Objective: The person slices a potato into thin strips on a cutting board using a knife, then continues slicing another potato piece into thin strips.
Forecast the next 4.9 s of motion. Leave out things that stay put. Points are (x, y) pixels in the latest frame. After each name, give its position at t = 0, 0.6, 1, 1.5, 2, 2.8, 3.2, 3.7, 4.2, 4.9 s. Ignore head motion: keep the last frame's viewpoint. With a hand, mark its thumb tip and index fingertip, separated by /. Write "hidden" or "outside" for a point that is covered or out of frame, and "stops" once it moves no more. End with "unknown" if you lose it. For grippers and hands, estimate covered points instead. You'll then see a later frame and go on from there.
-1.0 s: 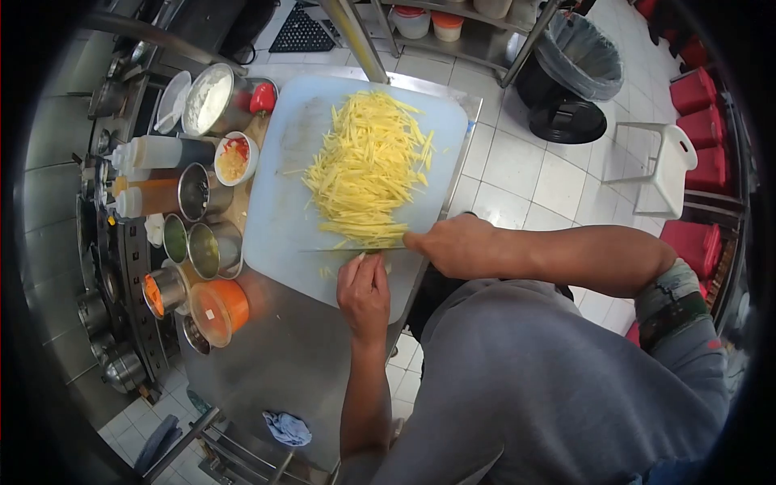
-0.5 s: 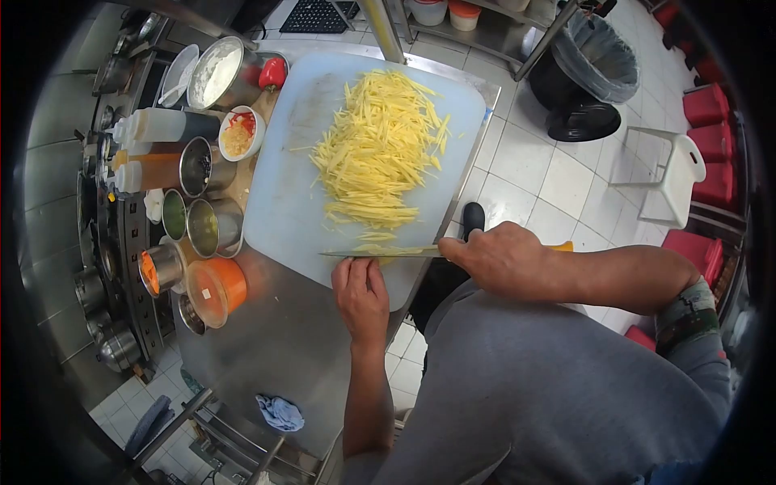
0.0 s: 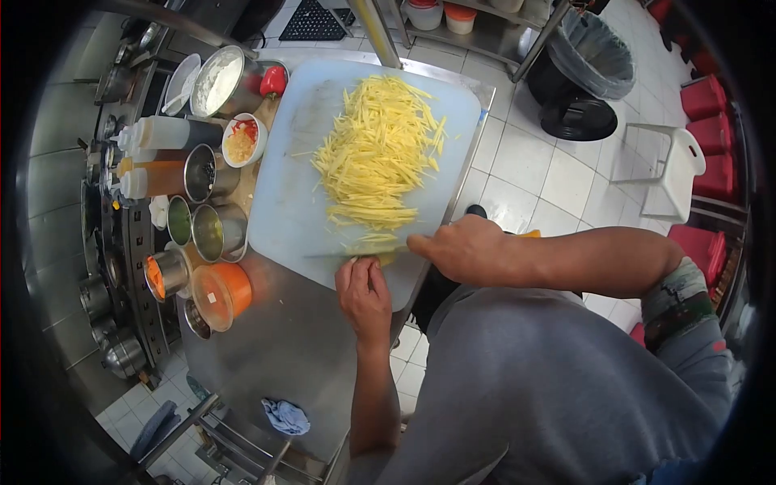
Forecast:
kitchen knife: (373, 252) (379, 258) (369, 258) (375, 260) (381, 262) (378, 268) (366, 270) (372, 268) (373, 272) (361, 211)
small bunch of sliced potato: (373, 255) (373, 257) (370, 255) (373, 257) (375, 258) (376, 260) (373, 260) (373, 261) (374, 262) (360, 200)
left hand: (374, 266)/(371, 260) (374, 269)/(370, 264) (376, 268)/(371, 263) (374, 269)/(370, 265) (375, 273)/(371, 267) (374, 277)/(370, 271) (373, 278)/(370, 272) (372, 279)/(370, 274) (372, 281)/(369, 276) (361, 238)/(357, 232)
right hand: (441, 257)/(429, 245) (451, 265)/(437, 250) (436, 260)/(422, 247) (440, 263)/(432, 250) (446, 265)/(438, 254) (447, 272)/(437, 260) (433, 270)/(422, 258) (438, 268)/(428, 260) (441, 278)/(431, 265) (424, 217)/(413, 210)

